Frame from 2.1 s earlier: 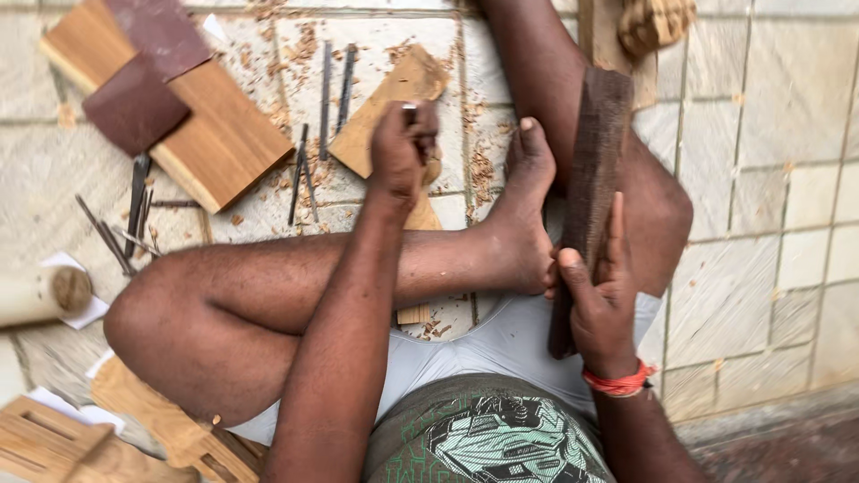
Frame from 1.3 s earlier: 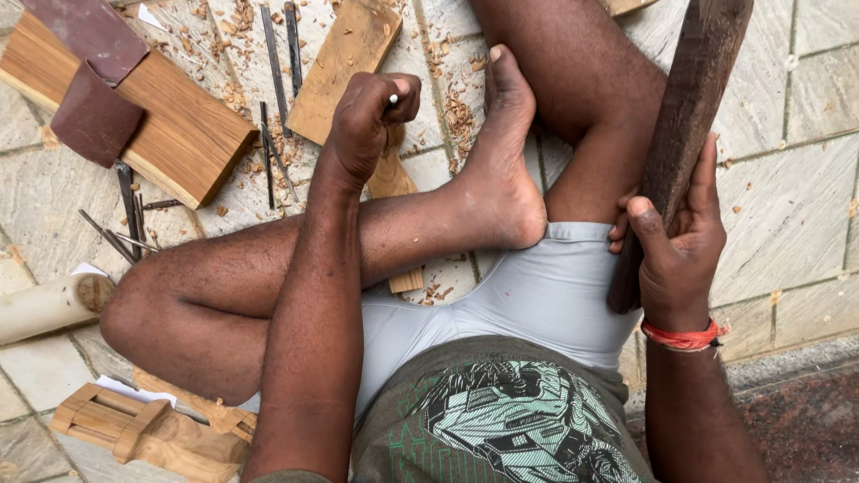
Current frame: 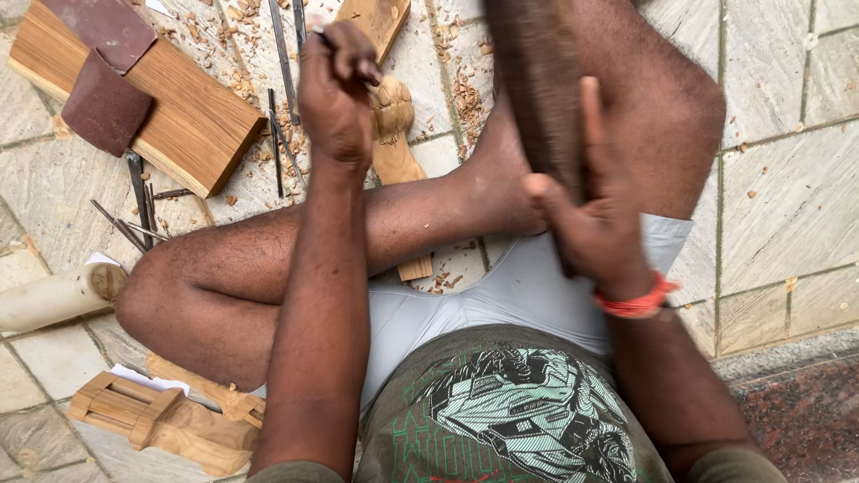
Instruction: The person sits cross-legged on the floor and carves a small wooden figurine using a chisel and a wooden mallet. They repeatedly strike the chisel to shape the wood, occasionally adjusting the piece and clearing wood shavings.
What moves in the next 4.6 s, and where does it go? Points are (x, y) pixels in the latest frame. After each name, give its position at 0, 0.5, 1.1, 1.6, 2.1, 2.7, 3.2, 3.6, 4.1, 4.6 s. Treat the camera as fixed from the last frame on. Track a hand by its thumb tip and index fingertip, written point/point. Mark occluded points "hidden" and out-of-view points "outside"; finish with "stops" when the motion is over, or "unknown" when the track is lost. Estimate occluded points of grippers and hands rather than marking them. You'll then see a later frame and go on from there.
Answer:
dark wooden mallet stick: (540, 101) (729, 114) (715, 127) (715, 111) (725, 106) (730, 102) (729, 105) (720, 99) (557, 171) (406, 251)
thin silver chisel: (346, 60) hidden hidden hidden hidden hidden (195, 71) stops
dark flat steel chisel: (299, 20) (299, 20) (299, 20) (299, 20) (299, 20) (299, 20) (280, 37) (293, 77) (318, 153) (295, 133)
left hand: (325, 34)/(353, 64) (303, 28)/(322, 20) (256, 23)/(258, 18) (269, 51)/(245, 52) (280, 51)/(254, 49) (320, 55)/(299, 58) (309, 44)/(284, 32) (307, 70)/(308, 63) (358, 177)/(361, 160) (355, 164)/(347, 159)
right hand: (530, 181)/(600, 93) (676, 170)/(744, 111) (680, 156)/(751, 100) (679, 151)/(746, 98) (684, 147)/(752, 89) (690, 145)/(761, 85) (688, 146)/(758, 90) (683, 140)/(751, 85) (571, 224)/(606, 155) (453, 231)/(418, 197)

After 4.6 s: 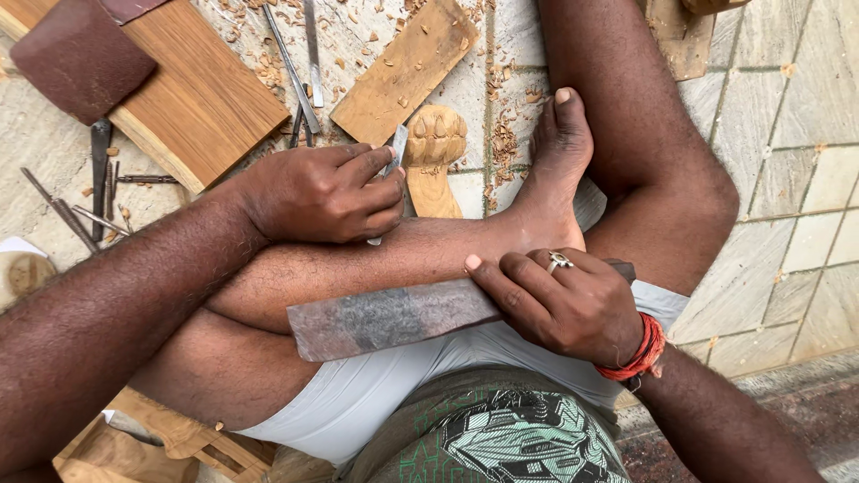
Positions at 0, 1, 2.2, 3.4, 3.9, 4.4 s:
dark wooden mallet stick: (450, 309) (463, 280) (455, 287) (493, 243) (729, 221) (747, 211)
dark flat steel chisel: (389, 181) (391, 182) (410, 168) (368, 95) (390, 74) (355, 88)
left hand: (388, 194)/(379, 186) (374, 181)/(396, 180) (372, 163)/(404, 174) (376, 93)/(383, 90) (408, 110)/(394, 97) (373, 91)/(366, 85)
right hand: (499, 292)/(475, 254) (510, 279)/(487, 231) (503, 298)/(498, 236) (525, 302)/(541, 247) (678, 268)/(690, 254) (681, 263)/(692, 249)

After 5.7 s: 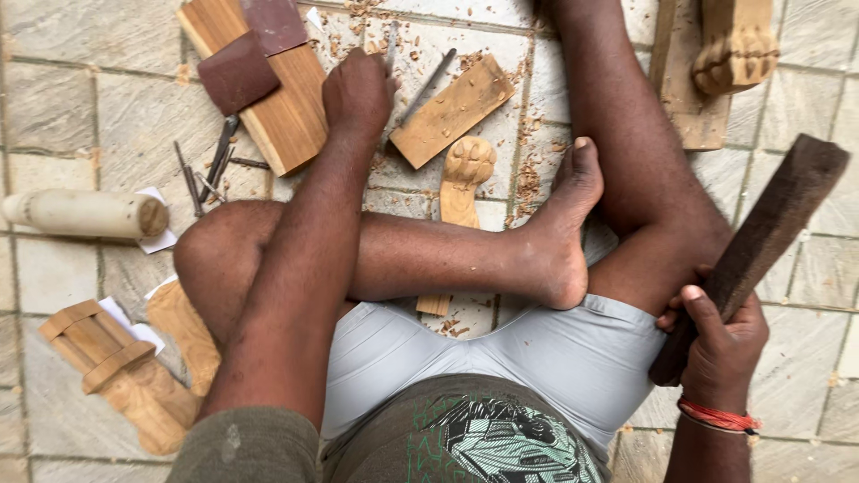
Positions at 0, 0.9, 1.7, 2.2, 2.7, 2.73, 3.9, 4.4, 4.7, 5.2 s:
dark wooden mallet stick: (749, 258) (765, 253) (626, 126) (631, 106) (652, 120) (651, 119) (655, 151) (632, 149) (619, 148) (599, 147)
long flat steel chisel: (389, 56) (469, 105) (479, 119) (477, 119) (477, 118) (477, 118) (471, 120) (474, 124) (471, 123) (432, 127)
left hand: (399, 84)/(384, 80) (474, 101)/(470, 92) (485, 111)/(487, 100) (482, 116)/(485, 106) (483, 115)/(480, 114) (484, 114)/(480, 114) (481, 121)/(479, 113) (467, 119)/(464, 117) (468, 122)/(463, 102) (427, 101)/(432, 113)
right hand: (690, 290)/(701, 277) (695, 290)/(709, 278) (598, 146)/(632, 77) (612, 128)/(631, 108) (625, 105)/(634, 98) (624, 103)/(633, 97) (605, 109)/(618, 103) (617, 107)/(615, 95) (617, 101)/(621, 75) (597, 209)/(604, 170)

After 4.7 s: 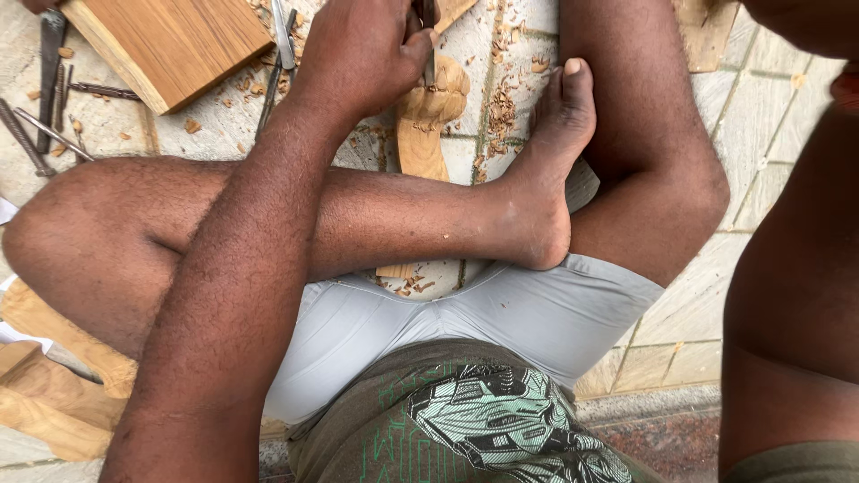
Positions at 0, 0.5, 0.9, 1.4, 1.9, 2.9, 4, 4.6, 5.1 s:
dark wooden mallet stick: (630, 89) (603, 85) (589, 109) (596, 115) (594, 121) (650, 79) (592, 79) (649, 73) (588, 68)
dark flat steel chisel: hidden hidden (334, 3) (334, 3) outside (492, 28) hidden (483, 24) (470, 31)
long flat steel chisel: (428, 38) (378, 47) (399, 34) (418, 23) (435, 13) stops
left hand: (424, 36)/(417, 4) (370, 5)/(377, 24) outside outside outside outside/(521, 9) (538, 9)/(525, 13) outside outside
right hand: (644, 23)/outside (595, 171)/(603, 116) (580, 164)/(578, 120) (588, 153)/(583, 111) (587, 154)/(583, 113) (626, 126)/(636, 81) (584, 157)/(613, 82) (616, 127)/(653, 60) (572, 150)/(617, 69)

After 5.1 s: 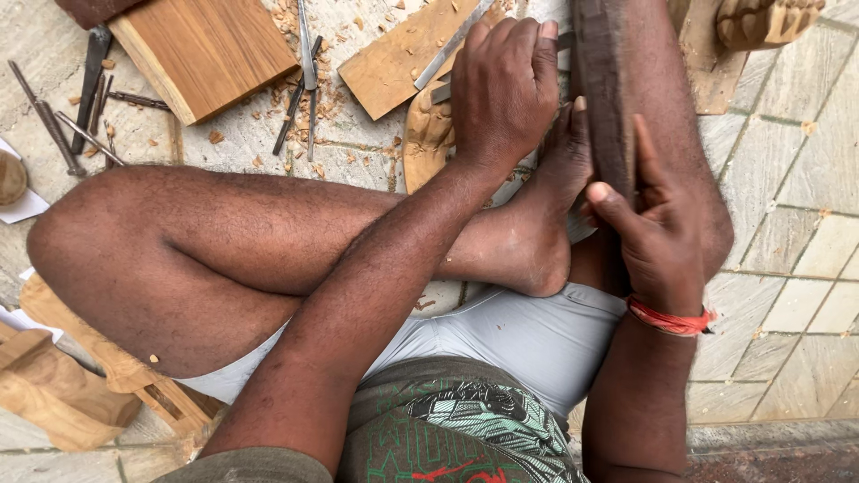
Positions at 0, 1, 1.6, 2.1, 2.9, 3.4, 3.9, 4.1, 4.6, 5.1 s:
dark wooden mallet stick: (608, 114) (672, 80) (690, 69) (653, 100) (630, 158) (531, 50) (510, 50) (660, 102) (747, 382) (727, 403)
dark flat steel chisel: (503, 67) (484, 56) (480, 44) (513, 18) (391, 82) (412, 66) (423, 73) (413, 41) (463, 16) hidden
left hand: (556, 28)/(540, 30) (538, 8)/(540, 39) outside/(538, 26) (502, 18)/(513, 14) (417, 77)/(407, 65) (434, 68)/(428, 61) (427, 66)/(423, 59) (430, 49)/(429, 37) (471, 4)/(470, 3) outside
right hand: (587, 188)/(633, 117) (615, 178)/(689, 108) (599, 176)/(682, 104) (599, 198)/(694, 128) (604, 199)/(644, 146) (538, 119)/(574, 67) (557, 122)/(568, 41) (616, 243)/(708, 129) (710, 409)/(749, 363) (696, 422)/(706, 387)

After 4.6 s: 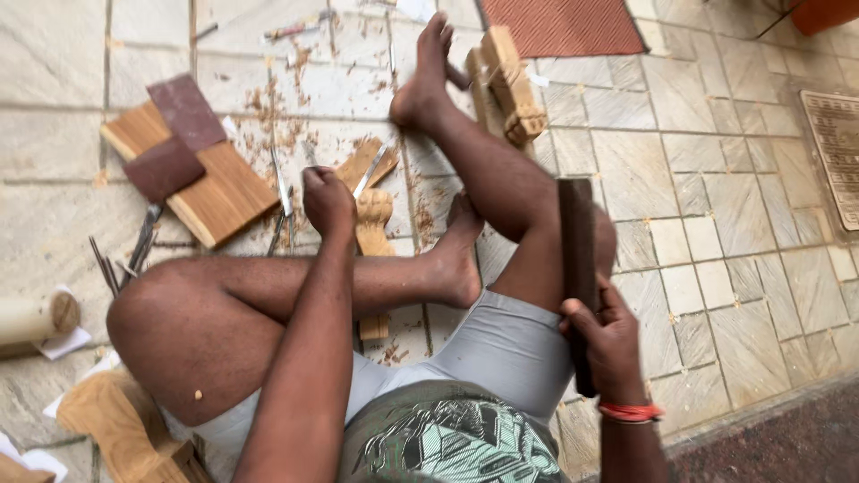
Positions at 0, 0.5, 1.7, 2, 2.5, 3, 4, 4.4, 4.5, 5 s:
dark wooden mallet stick: (580, 282) (597, 310) (593, 312) (591, 312) (648, 235) (564, 205) (580, 228) (591, 208) (591, 216) (584, 214)
small carved wooden paw figurine: (373, 244) (373, 244) (384, 259) (382, 233) (350, 234) stops
dark flat steel chisel: (322, 177) hidden (361, 249) (359, 216) (253, 217) (282, 216) (274, 209) (308, 212) (322, 223) (323, 228)
left hand: (330, 174)/(331, 175) (336, 171)/(326, 174) (402, 277)/(344, 236) (385, 232)/(340, 207) (235, 191)/(272, 203) (273, 198)/(281, 199) (268, 196)/(285, 201) (302, 199)/(324, 214) (313, 203)/(331, 220) (319, 208)/(337, 222)
right hand: (568, 308)/(581, 274) (585, 332)/(584, 311) (586, 328)/(581, 307) (581, 324)/(587, 297) (626, 283)/(611, 263) (551, 248)/(539, 238) (568, 276)/(555, 262) (570, 276)/(559, 233) (573, 280)/(561, 231) (574, 262)/(559, 246)

